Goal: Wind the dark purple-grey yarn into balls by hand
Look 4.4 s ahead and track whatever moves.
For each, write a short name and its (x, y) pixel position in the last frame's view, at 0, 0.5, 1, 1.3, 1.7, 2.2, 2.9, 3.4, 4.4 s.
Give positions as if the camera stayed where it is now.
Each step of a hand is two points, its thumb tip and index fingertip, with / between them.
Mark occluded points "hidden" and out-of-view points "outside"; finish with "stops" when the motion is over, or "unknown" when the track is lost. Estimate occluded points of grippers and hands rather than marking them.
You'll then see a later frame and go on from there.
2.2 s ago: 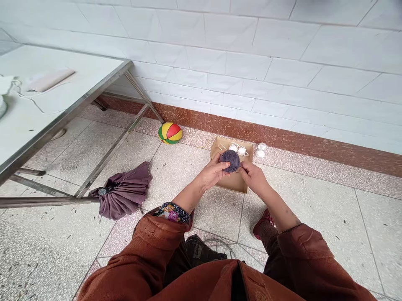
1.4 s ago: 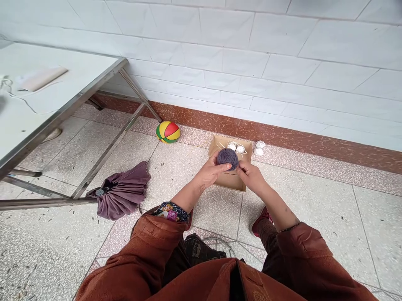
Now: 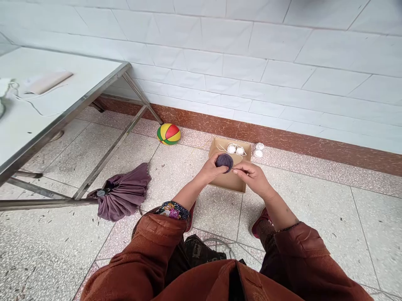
large purple-grey yarn ball: (224, 163) (233, 168) (226, 164) (237, 174) (226, 158) (232, 170) (223, 160) (235, 172) (232, 166)
left hand: (229, 169)/(228, 156) (230, 172)/(238, 157) (228, 170)/(230, 155) (234, 179)/(240, 158) (226, 162)/(227, 150) (232, 175)/(235, 159) (226, 164)/(225, 152) (229, 175)/(239, 158) (228, 171)/(236, 156)
right hand: (234, 171)/(231, 173) (239, 163)/(238, 168) (233, 170)/(231, 172) (241, 160)/(240, 164) (237, 165)/(235, 169) (237, 163)/(235, 165) (232, 172)/(230, 175) (241, 161)/(241, 166) (240, 163)/(239, 167)

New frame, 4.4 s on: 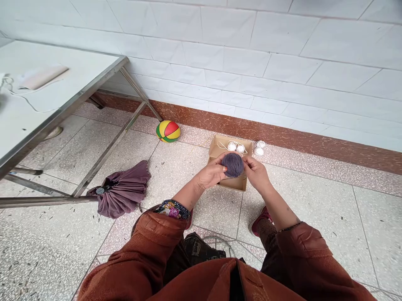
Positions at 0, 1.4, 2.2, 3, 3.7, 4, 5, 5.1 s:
large purple-grey yarn ball: (232, 165) (219, 158) (222, 157) (231, 163) (235, 167) (225, 165) (239, 179) (237, 181)
left hand: (228, 170)/(236, 155) (222, 162)/(221, 150) (225, 161)/(224, 150) (228, 168)/(234, 154) (231, 170)/(238, 154) (228, 170)/(228, 156) (242, 183)/(245, 169) (241, 185)/(244, 172)
right hand: (241, 162)/(240, 166) (231, 170)/(229, 171) (232, 172)/(229, 174) (239, 165)/(239, 169) (242, 162)/(240, 165) (230, 178)/(228, 179) (244, 181)/(242, 183) (241, 180)/(240, 182)

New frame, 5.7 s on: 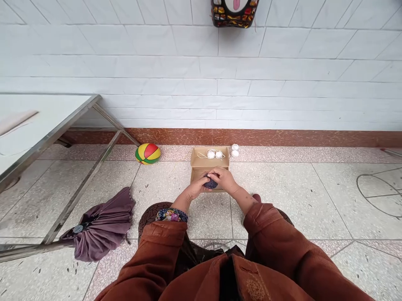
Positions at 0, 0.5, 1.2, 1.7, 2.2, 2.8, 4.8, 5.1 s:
large purple-grey yarn ball: (210, 181) (210, 179) (201, 160) (194, 152) (207, 162) (198, 153) hidden (208, 160)
left hand: (211, 180)/(214, 173) (212, 177)/(215, 171) (196, 161)/(204, 148) (196, 154)/(193, 143) (206, 167)/(209, 149) (201, 156)/(197, 142) unknown
right hand: (209, 175)/(208, 177) (210, 172)/(208, 174) (206, 151)/(205, 153) (198, 166)/(199, 169) (210, 151)/(210, 154) (203, 161)/(204, 165) (207, 160)/(206, 163) (210, 155)/(210, 157)

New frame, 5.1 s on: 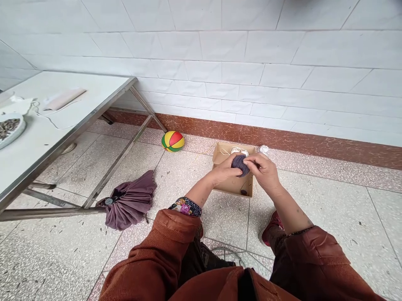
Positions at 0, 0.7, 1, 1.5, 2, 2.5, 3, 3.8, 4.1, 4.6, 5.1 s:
large purple-grey yarn ball: (241, 166) (234, 158) (231, 152) (241, 167) (230, 152) (244, 169) (230, 153) (237, 157) (227, 154) (241, 167) (236, 158)
left hand: (242, 173)/(246, 157) (232, 157)/(239, 145) (232, 153)/(233, 143) (244, 174)/(244, 152) (235, 160)/(232, 144) (244, 177)/(247, 154) (235, 159)/(232, 146) (238, 163)/(241, 149) (233, 157)/(230, 147) (243, 170)/(246, 156) (230, 155)/(241, 151)
right hand: (245, 161)/(244, 163) (244, 161)/(244, 165) (241, 166)/(239, 168) (249, 156)/(248, 159) (236, 166)/(236, 169) (250, 156)/(248, 159) (237, 168)/(236, 171) (246, 161)/(245, 165) (237, 168)/(236, 172) (248, 156)/(246, 158) (244, 161)/(241, 163)

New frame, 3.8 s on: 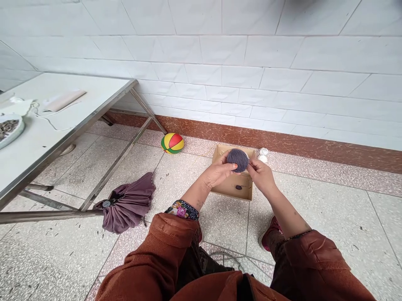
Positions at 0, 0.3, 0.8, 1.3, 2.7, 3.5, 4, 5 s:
large purple-grey yarn ball: (237, 161) (227, 157) (242, 171) (236, 161) (232, 159) (242, 163) (239, 165) (234, 159)
left hand: (238, 167)/(242, 153) (233, 161)/(230, 151) (243, 174)/(247, 160) (230, 159)/(242, 155) (236, 162)/(234, 150) (243, 170)/(244, 154) (243, 165)/(239, 159) (234, 165)/(234, 151)
right hand: (246, 164)/(245, 168) (237, 172)/(236, 176) (248, 160)/(247, 162) (244, 164)/(241, 167) (240, 172)/(239, 175) (251, 163)/(249, 167) (241, 171)/(238, 174) (244, 166)/(241, 168)

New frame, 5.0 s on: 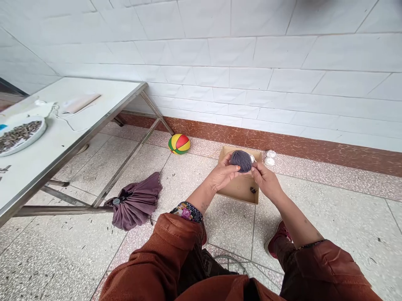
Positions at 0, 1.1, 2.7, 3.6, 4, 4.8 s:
large purple-grey yarn ball: (241, 161) (235, 164) hidden (246, 172) (244, 161) (244, 162)
right hand: (251, 169)/(248, 171) (243, 176)/(242, 178) (252, 170)/(251, 172) (255, 167)/(253, 169) (250, 172)/(249, 175) (252, 168)/(252, 173)

